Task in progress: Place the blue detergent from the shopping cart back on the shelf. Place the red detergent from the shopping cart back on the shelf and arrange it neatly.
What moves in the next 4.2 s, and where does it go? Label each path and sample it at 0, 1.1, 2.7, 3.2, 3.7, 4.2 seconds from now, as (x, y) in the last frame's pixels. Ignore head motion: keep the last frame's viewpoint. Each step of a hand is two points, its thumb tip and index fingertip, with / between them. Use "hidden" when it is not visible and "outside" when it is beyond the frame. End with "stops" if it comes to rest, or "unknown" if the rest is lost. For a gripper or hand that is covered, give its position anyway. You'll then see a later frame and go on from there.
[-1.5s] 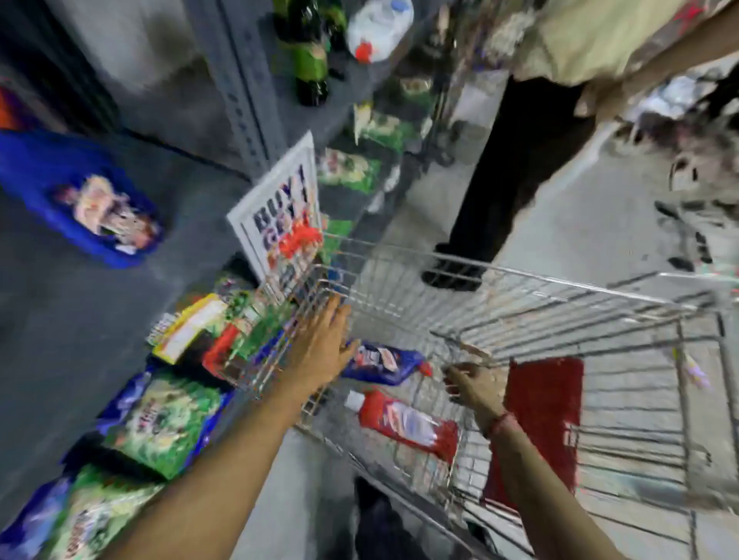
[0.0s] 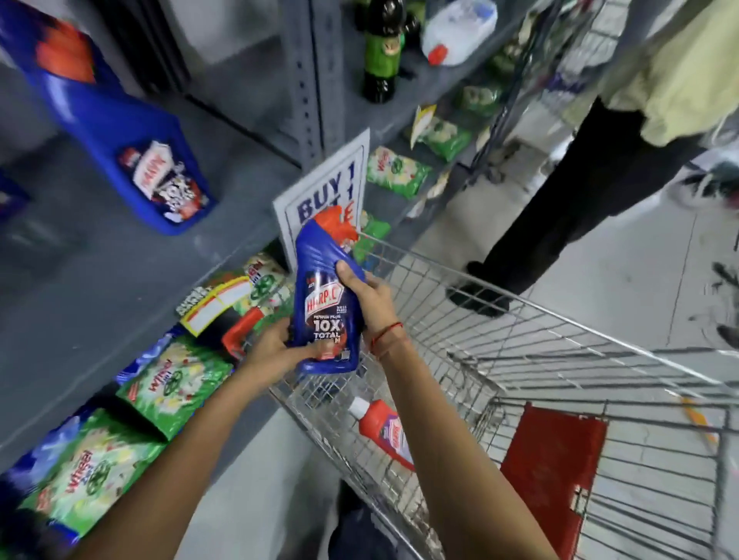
blue Harpic bottle with orange cap: (327, 300) outside hidden hidden outside outside
red Harpic bottle with white cap: (388, 432) hidden (398, 437) (404, 387) (143, 415) hidden
left hand: (332, 348)/(319, 327) (36, 305)/outside (376, 401)/(376, 400) (399, 327)/(394, 333) (131, 301)/(176, 304) unknown
right hand: (334, 271)/(332, 276) outside (408, 465)/(419, 444) (391, 428)/(409, 397) (199, 448)/(220, 381) outside

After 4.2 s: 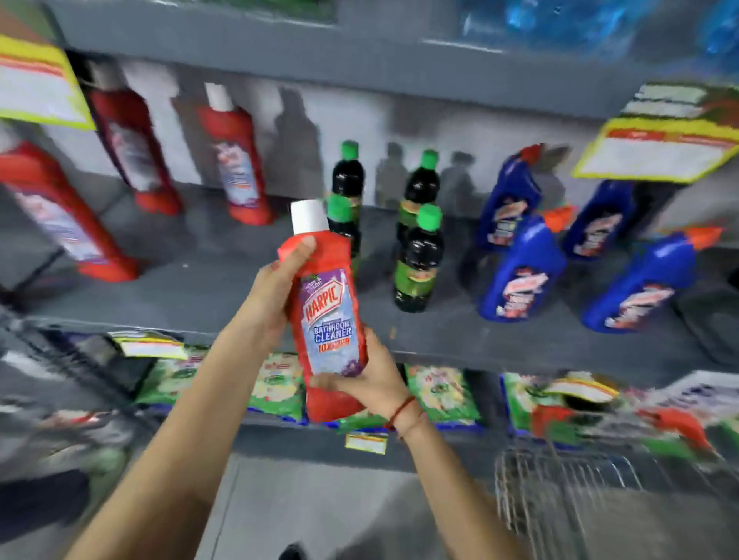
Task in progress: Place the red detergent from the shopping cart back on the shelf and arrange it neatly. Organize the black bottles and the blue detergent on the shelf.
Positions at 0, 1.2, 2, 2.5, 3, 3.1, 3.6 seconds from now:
red Harpic bottle with white cap: (326, 320) (214, 227) (202, 224) (198, 224) stops
black Sunny bottle with green cap: (343, 237) (343, 237) (343, 237) (343, 237) (343, 237) (343, 237) (337, 256)
left hand: (317, 243)/(333, 260) (103, 253)/(64, 253) (136, 271)/(91, 254) (138, 274)/(91, 254) (303, 319)/(281, 288) (338, 309)/(304, 273) (351, 296)/(331, 274)
right hand: (316, 385)/(336, 334) (219, 293)/(241, 261) (204, 290)/(222, 262) (206, 293)/(232, 263) (390, 318)/(419, 302) (395, 314)/(442, 291) (392, 302)/(422, 281)

